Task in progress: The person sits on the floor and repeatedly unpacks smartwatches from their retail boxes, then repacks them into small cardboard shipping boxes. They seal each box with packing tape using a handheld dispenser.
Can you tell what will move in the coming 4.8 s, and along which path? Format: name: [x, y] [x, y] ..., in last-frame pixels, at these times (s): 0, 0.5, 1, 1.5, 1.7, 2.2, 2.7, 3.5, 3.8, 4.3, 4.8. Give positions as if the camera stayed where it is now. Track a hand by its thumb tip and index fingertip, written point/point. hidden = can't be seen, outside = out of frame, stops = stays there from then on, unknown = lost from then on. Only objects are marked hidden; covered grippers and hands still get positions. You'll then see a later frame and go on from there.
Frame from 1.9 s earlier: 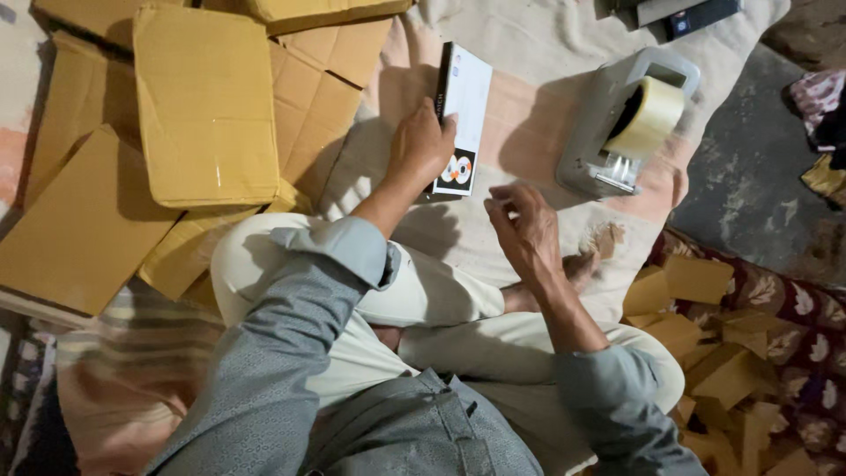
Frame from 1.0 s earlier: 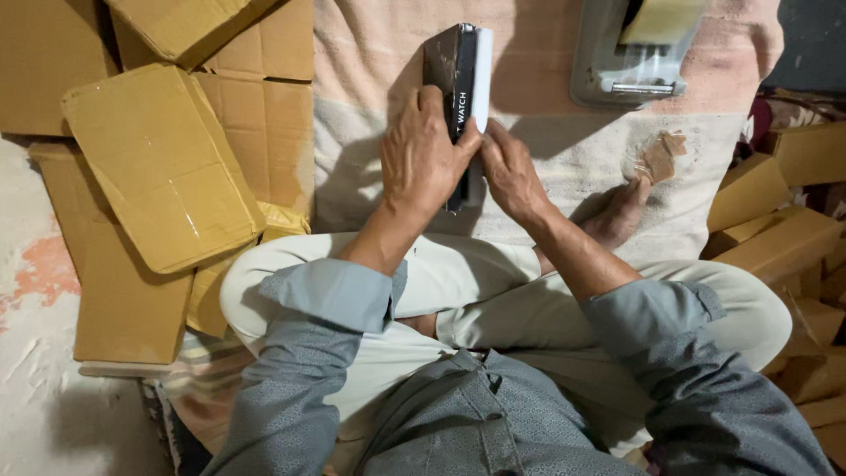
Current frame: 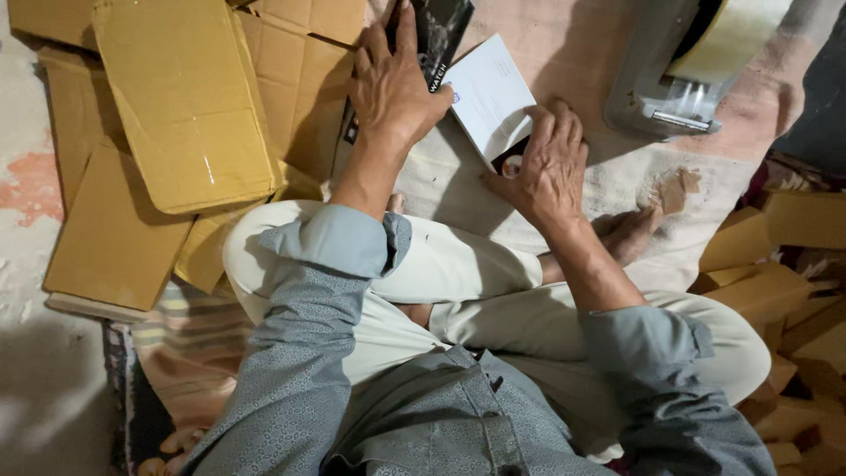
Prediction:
black ULTRA watch box lid: [420, 53] [353, 62] stops
white watch box tray: [500, 108] [603, 79] [437, 55] [402, 56] [407, 56] [407, 61] [460, 92] [457, 87] [458, 87] [460, 77] [463, 79]
smartwatch body: [494, 76] [484, 83] [484, 83] [484, 83] [484, 83] [472, 91] [564, 131] [568, 114] [569, 116] [609, 143] [610, 157]
black ribbed strap with holes: [508, 148] [496, 167] stops
white charging cable: [503, 145] [525, 140] stops
left hand: [446, 90]/outside [457, 51]/outside [406, 27]/[398, 28] [311, 14]/[317, 25] [310, 19]/[318, 28] [337, 15]/[349, 20] [435, 55]/[449, 52] [429, 51]/[442, 44] [432, 50]/[444, 45] [434, 48]/[449, 37] [438, 45]/[454, 35]
right hand: [491, 173]/[532, 108] [604, 137]/[582, 91] [556, 130]/[544, 132] [573, 119]/[567, 115] [573, 120]/[568, 115] [467, 97]/[478, 66] [633, 108]/[567, 107] [662, 97]/[553, 89] [659, 100]/[556, 98] [662, 108]/[541, 126] [635, 100]/[577, 151]

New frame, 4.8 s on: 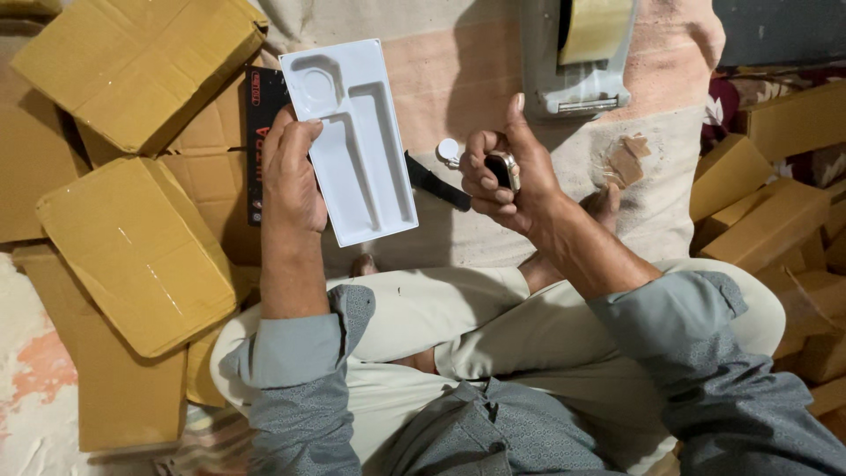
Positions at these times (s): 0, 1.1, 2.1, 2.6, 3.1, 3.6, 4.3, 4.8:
white watch box tray: [349, 141] [417, 172] [375, 148] [371, 145] [363, 141] [354, 138] stops
smartwatch body: [501, 172] [496, 144] [476, 136] [473, 158] [471, 143] [469, 130] [454, 115] [452, 132]
left hand: [311, 123]/[322, 109] [386, 143]/[400, 132] [341, 131]/[351, 118] [336, 125]/[345, 118] [333, 124]/[340, 119] [324, 122]/[333, 112] [324, 121]/[320, 127] [318, 109]/[328, 110]
right hand: [524, 94]/[486, 165] [520, 91]/[481, 139] [455, 138]/[443, 108] [467, 135]/[460, 147] [460, 125]/[466, 149] [514, 93]/[469, 111] [536, 80]/[461, 94] [527, 86]/[455, 97]

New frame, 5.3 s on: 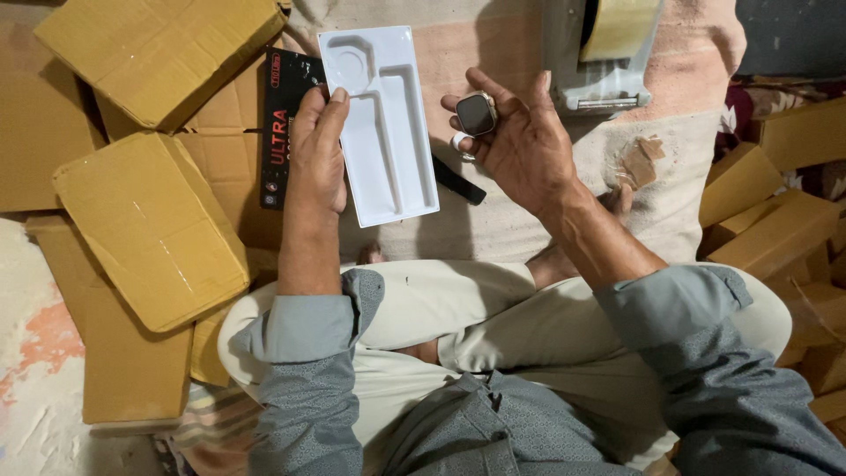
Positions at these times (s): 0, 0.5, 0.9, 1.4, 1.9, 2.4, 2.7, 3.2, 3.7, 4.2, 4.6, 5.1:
white watch box tray: [379, 126] [383, 127] [389, 129] [397, 133] [470, 168] [489, 177] [467, 160] [367, 119] [343, 113] [338, 114] stops
smartwatch body: [476, 114] [469, 115] [471, 111] [469, 115] [474, 108] [464, 119] [440, 99] [326, 63] [286, 59] stops
black ribbed strap with holes: [457, 181] [457, 181] [457, 181] [457, 181] [457, 181] [457, 181] [457, 181] [457, 181] [457, 181] [438, 169] [458, 157] [442, 201]
white charging cable: [463, 145] [463, 145] [463, 145] [463, 145] [463, 145] [463, 145] [463, 145] [463, 145] [465, 132] [464, 124] stops
left hand: [339, 94]/[353, 91] [345, 93]/[359, 91] [353, 95]/[366, 95] [368, 101]/[378, 99] [448, 148]/[445, 135] [458, 154]/[464, 140] [434, 139]/[441, 122] [323, 93]/[334, 89] [320, 105]/[298, 76] [311, 111]/[291, 79] stops
right hand: [553, 75]/[469, 76] [551, 77]/[467, 87] [554, 79]/[468, 86] [505, 101]/[472, 101] [488, 109]/[491, 97] [472, 122]/[486, 102] [461, 153]/[451, 115] [495, 119]/[490, 106] [468, 152]/[484, 147] [442, 188]/[463, 170] [461, 167]/[473, 161] [443, 192]/[448, 189]

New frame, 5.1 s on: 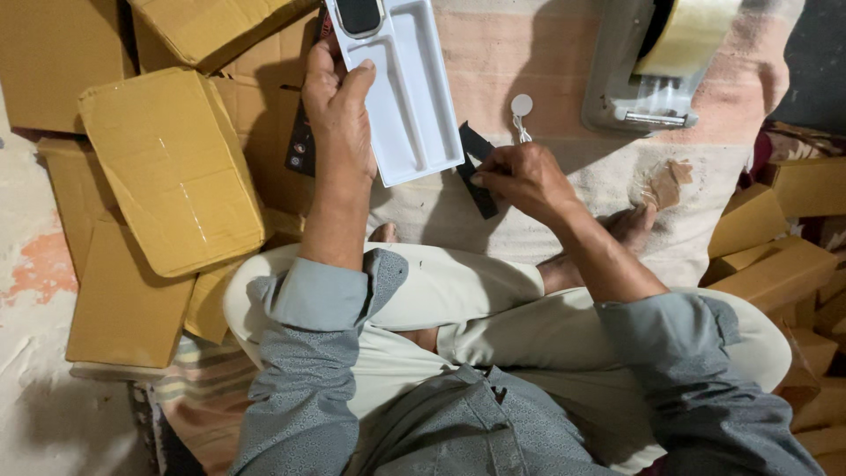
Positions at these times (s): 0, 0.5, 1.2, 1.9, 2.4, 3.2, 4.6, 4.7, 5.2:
white watch box tray: [395, 79] [410, 77] [475, 115] [379, 73] [461, 110] [457, 105] [478, 103] stops
smartwatch body: [357, 11] [377, 9] [455, 51] [327, 13] [434, 50] [428, 44] [445, 45] [446, 44] [452, 47]
black ribbed strap with holes: [477, 185] [496, 124] [496, 132] [413, 72] [490, 127] [483, 99] [502, 94] stops
black strap with buckle: [477, 143] [477, 143] [483, 139] [487, 137] [506, 117] [489, 135] [499, 125] [500, 123] [503, 119]
white charging cable: [521, 115] [521, 115] [521, 115] [521, 115] [521, 115] [521, 115] [480, 127] [481, 123] [478, 154]
left hand: [367, 66]/[356, 30] [388, 68]/[378, 40] [452, 98]/[449, 75] [344, 58]/[337, 47] [441, 98]/[429, 80] [434, 94]/[427, 72] [443, 91]/[448, 81] [445, 92]/[449, 82] [451, 94]/[456, 81]
right hand: [480, 177]/[483, 175] [512, 134]/[510, 136] [504, 141]/[513, 137] [500, 149]/[506, 142] [515, 132]/[529, 135] [529, 129]/[517, 115] [488, 156]/[495, 143] stops

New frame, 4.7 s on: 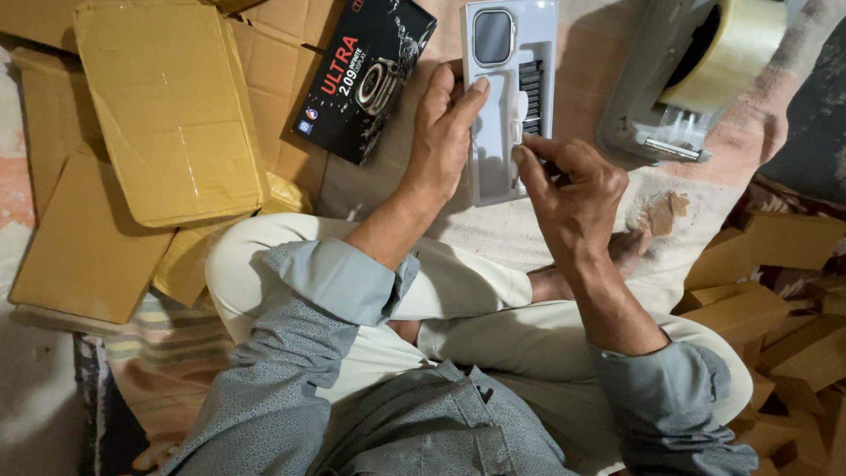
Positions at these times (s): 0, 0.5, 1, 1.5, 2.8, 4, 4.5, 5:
black ULTRA watch box lid: [364, 79] [364, 79] [364, 79] [364, 79] [364, 79] [419, 78] [402, 44] [419, 18]
white watch box tray: [513, 102] [517, 106] [514, 107] [510, 107] [523, 116] [595, 73] [705, 79] [567, 115]
smartwatch body: [493, 37] [499, 41] [496, 42] [490, 43] [513, 50] [660, 10] [816, 59] [639, 97]
black ribbed strap with holes: [531, 99] [537, 98] [535, 100] [529, 98] [541, 122] [597, 107] [676, 118] [559, 143]
black strap with buckle: [533, 126] [537, 122] [535, 123] [530, 119] [533, 161] [559, 129] [627, 117] [523, 147]
white charging cable: [518, 122] [505, 152] [499, 139] [512, 137] [496, 145] [557, 74] [670, 58] [546, 100]
left hand: [483, 85]/[486, 76] [490, 88]/[494, 76] [487, 88]/[491, 77] [483, 88]/[485, 77] [494, 88]/[504, 79] [418, 114]/[403, 10] [418, 102]/outside [433, 75]/outside
right hand: [521, 154]/[527, 143] [515, 155]/[521, 148] [499, 162]/[508, 151] [514, 165]/[526, 154] [551, 132]/[540, 147] [583, 121]/[588, 108] [646, 130]/[648, 131] [539, 159]/[540, 153]

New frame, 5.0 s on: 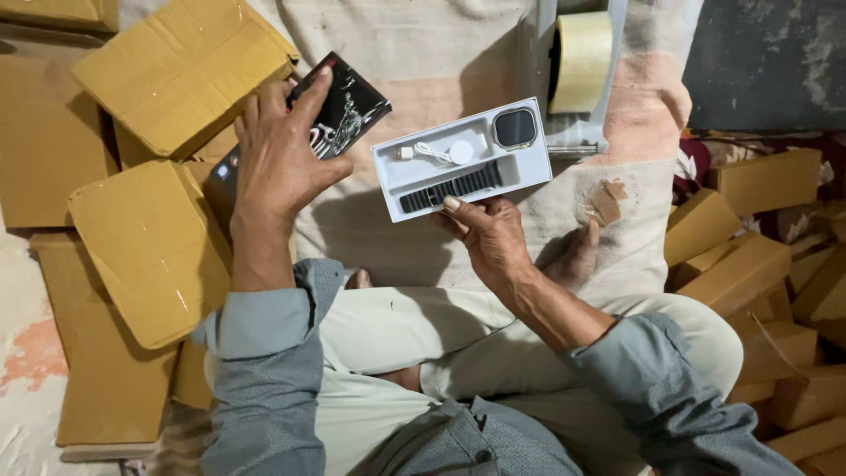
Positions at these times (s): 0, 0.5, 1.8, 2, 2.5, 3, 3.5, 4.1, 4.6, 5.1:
black ULTRA watch box lid: [301, 136] [290, 130] [428, 157] [425, 163] [420, 160] [449, 132] [469, 75] stops
white watch box tray: [463, 159] [469, 152] [454, 185] hidden hidden hidden hidden hidden hidden hidden
small yellow-brown cardboard box: [152, 254] [152, 254] [152, 254] [152, 254] [152, 254] [152, 254] [152, 254] [105, 234] [412, 171] [425, 169]
left hand: [341, 165]/[324, 70] [332, 165]/[311, 70] [463, 209]/[467, 101] [453, 212]/[469, 106] [410, 126]/[374, 143] [404, 125]/[408, 149] [380, 132]/[353, 111] [196, 245]/[51, 229] [349, 198]/[334, 164] [424, 214]/[425, 196]
right hand: [453, 200]/[453, 195] [457, 197]/[456, 191] [440, 226]/[439, 206] [446, 231]/[441, 218] [462, 174]/[446, 172] [449, 191]/[445, 192] [433, 237]/[424, 246] [431, 234]/[422, 241] [444, 197]/[460, 174] [455, 196]/[473, 170]

